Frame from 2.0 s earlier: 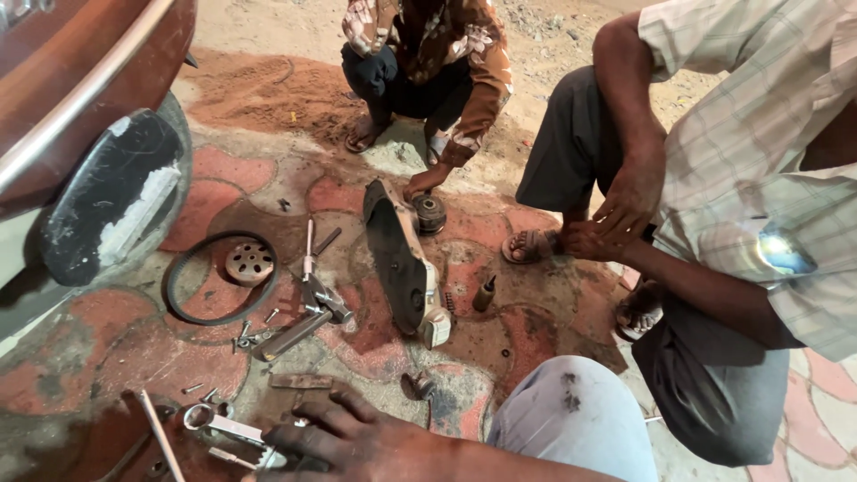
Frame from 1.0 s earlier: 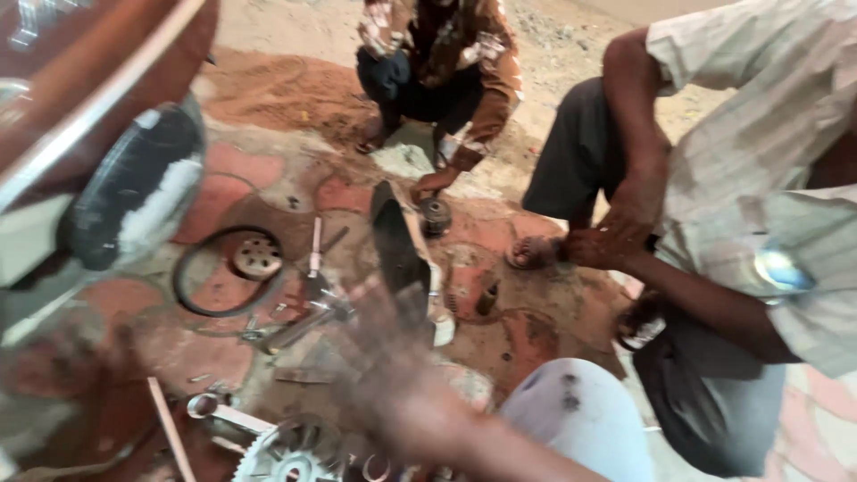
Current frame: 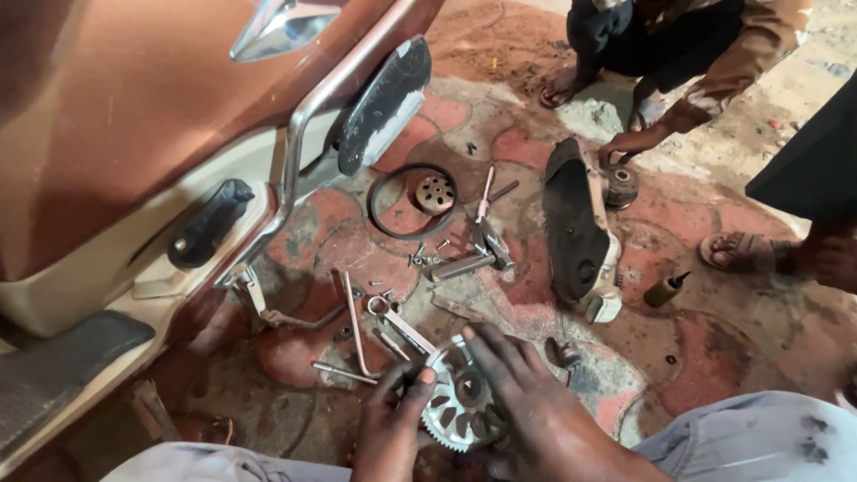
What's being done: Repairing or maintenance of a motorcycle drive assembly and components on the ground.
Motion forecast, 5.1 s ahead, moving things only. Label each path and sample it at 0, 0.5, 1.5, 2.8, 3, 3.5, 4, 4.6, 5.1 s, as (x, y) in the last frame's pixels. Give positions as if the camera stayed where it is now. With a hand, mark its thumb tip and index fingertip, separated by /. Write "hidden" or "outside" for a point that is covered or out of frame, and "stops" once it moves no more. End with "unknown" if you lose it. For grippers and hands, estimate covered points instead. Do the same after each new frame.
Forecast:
toothed finned pulley plate: (466, 391) (491, 393) (500, 416) (303, 343) (206, 304) (270, 300) (255, 304) (289, 336) (461, 452)
L-shaped steel wrench: (356, 328) (356, 328) (356, 328) (356, 328) (356, 328) (356, 328) (356, 328) (415, 317) (468, 307)
long ring spanner: (408, 332) (408, 332) (408, 332) (408, 332) (427, 335) (431, 309) stops
left hand: (424, 379)/(428, 373) (437, 370)/(444, 367) (453, 374)/(455, 387) (267, 330)/(238, 311) (172, 282)/(155, 280) (253, 270)/(243, 264) (234, 278)/(231, 269) (275, 299)/(273, 285) (444, 473)/(460, 429)
right hand: (493, 458)/(477, 320) (523, 355)/(520, 366) (508, 359)/(519, 378) (480, 361)/(458, 381) (447, 358)/(447, 344) (455, 401)/(445, 372) (432, 364)/(443, 357) (408, 325)/(392, 338) (480, 350)/(472, 352)

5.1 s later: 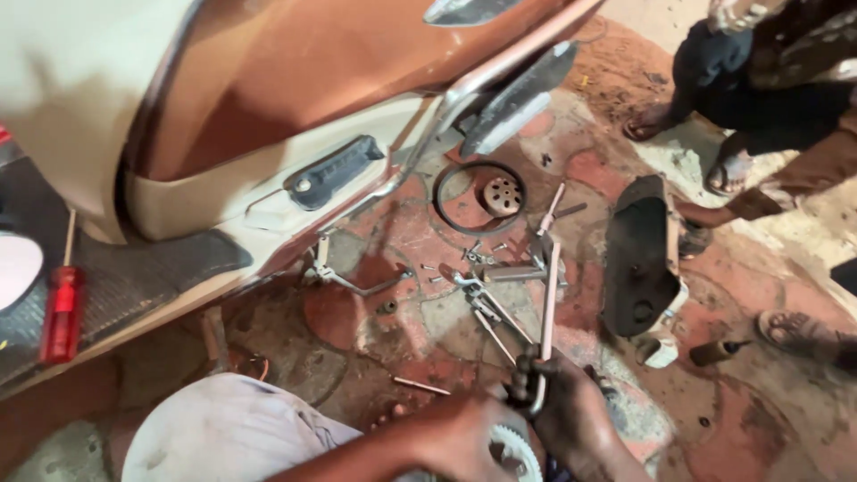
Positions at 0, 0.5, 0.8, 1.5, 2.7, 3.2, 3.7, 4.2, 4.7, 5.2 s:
toothed finned pulley plate: (512, 455) (545, 471) (515, 429) (477, 375) (433, 325) stops
L-shaped steel wrench: (548, 319) (548, 339) (700, 334) (678, 273) (503, 359) (483, 338) (469, 333) (465, 333) (468, 324) (465, 325)
left hand: (495, 471)/(511, 433) outside/(544, 461) outside/(507, 457) (495, 363)/(485, 342) (428, 314)/(417, 300) (419, 303)/(417, 300) stops
right hand: (540, 362)/(529, 362) (551, 345)/(560, 364) (683, 313)/(665, 319) (636, 306)/(629, 315) (495, 351)/(495, 337) (482, 355)/(485, 350) (470, 347)/(470, 358) (468, 345)/(475, 337) (469, 339)/(479, 330) (468, 338)/(472, 338)

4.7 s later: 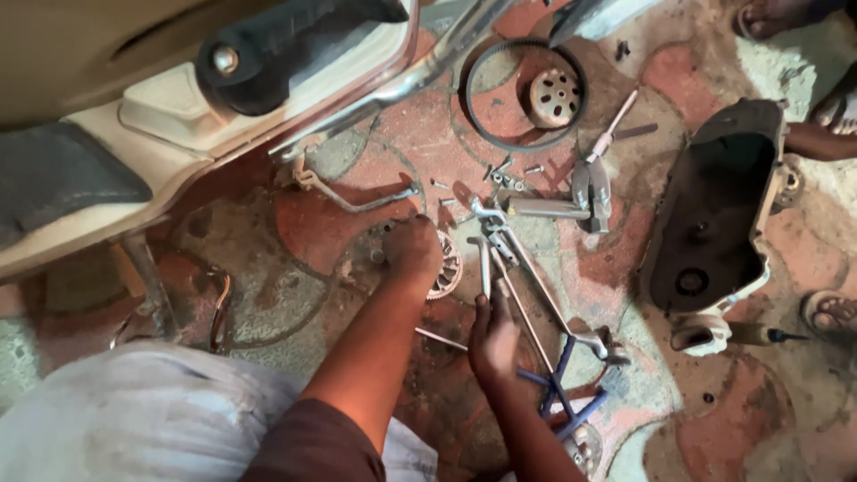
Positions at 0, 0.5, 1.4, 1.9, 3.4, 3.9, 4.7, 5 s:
left hand: (426, 238)/(423, 231) (427, 240)/(422, 235) (425, 244)/(418, 233) (423, 260)/(412, 245) (423, 261)/(411, 252) stops
right hand: (484, 298)/(496, 284) (481, 294)/(484, 291) (476, 299)/(479, 304) (478, 299)/(491, 281) (481, 305)/(490, 287) (481, 297)/(487, 290) stops

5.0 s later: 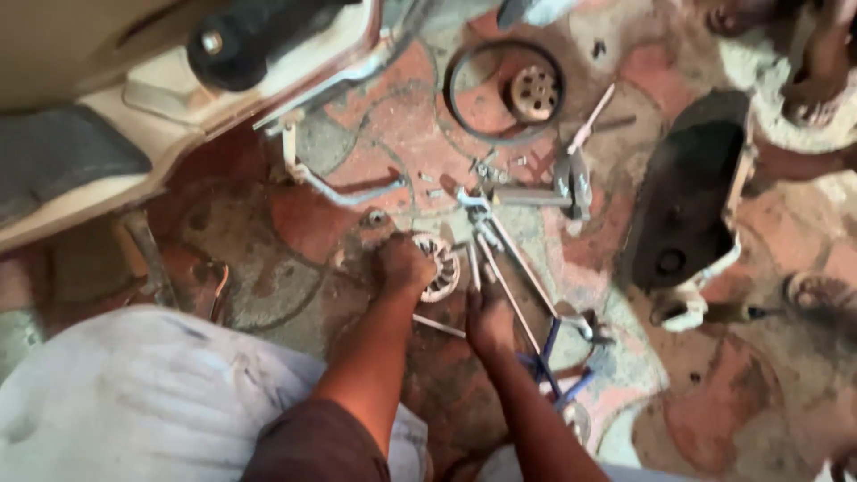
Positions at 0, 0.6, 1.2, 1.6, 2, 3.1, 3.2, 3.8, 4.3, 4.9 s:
toothed finned pulley plate: (433, 266) (426, 268) (430, 267) (428, 271) (425, 273) (428, 272) (427, 278) (426, 271) (573, 207) (604, 294)
L-shaped steel wrench: (474, 274) (480, 274) (479, 269) (483, 274) (482, 276) (481, 285) (487, 288) (515, 279) (484, 341) outside
left hand: (422, 262)/(401, 248) (427, 262)/(399, 253) (432, 263)/(403, 261) (431, 264)/(404, 262) (428, 266)/(403, 269) (432, 271)/(402, 275) (431, 271)/(403, 271) (424, 260)/(392, 247) (567, 199)/(518, 182) (632, 282)/(577, 252)
right hand: (472, 290)/(475, 288) (475, 291)/(478, 289) (477, 288)/(477, 292) (478, 289)/(480, 291) (477, 293)/(479, 294) (476, 299)/(479, 306) (479, 303)/(477, 312) (504, 289)/(502, 290) (485, 309)/(491, 313) (682, 242)/(664, 214)

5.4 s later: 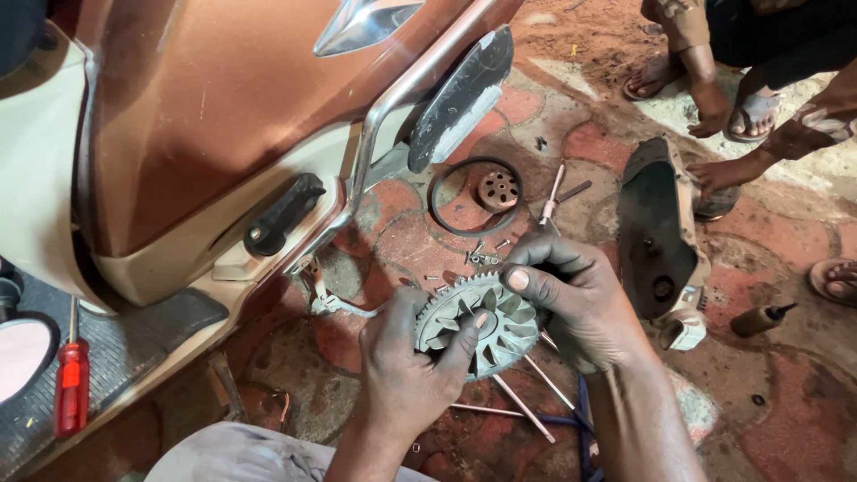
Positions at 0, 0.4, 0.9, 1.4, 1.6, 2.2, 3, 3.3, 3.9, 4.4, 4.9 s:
toothed finned pulley plate: (478, 325) (479, 329) (475, 345) (447, 314) (444, 318) (430, 307) (442, 330) stops
L-shaped steel wrench: (524, 408) (524, 408) (524, 408) (524, 408) (524, 408) (524, 408) (486, 348) (487, 334) (472, 317) stops
left hand: (477, 320)/(439, 315) (485, 321)/(446, 310) (482, 320)/(458, 298) (438, 296)/(421, 283) (439, 295)/(425, 278) (423, 290)/(393, 276) (437, 323)/(414, 311) (437, 322)/(415, 310) (440, 323)/(422, 323) stops
right hand: (514, 278)/(513, 274) (507, 277)/(513, 281) (498, 267)/(485, 278) (494, 292)/(475, 286) (490, 282)/(477, 286) (484, 285)/(476, 276) (513, 392)/(520, 381) (515, 374)/(520, 367) (502, 346)/(506, 345) (499, 350)/(502, 335) (498, 346)/(503, 335)

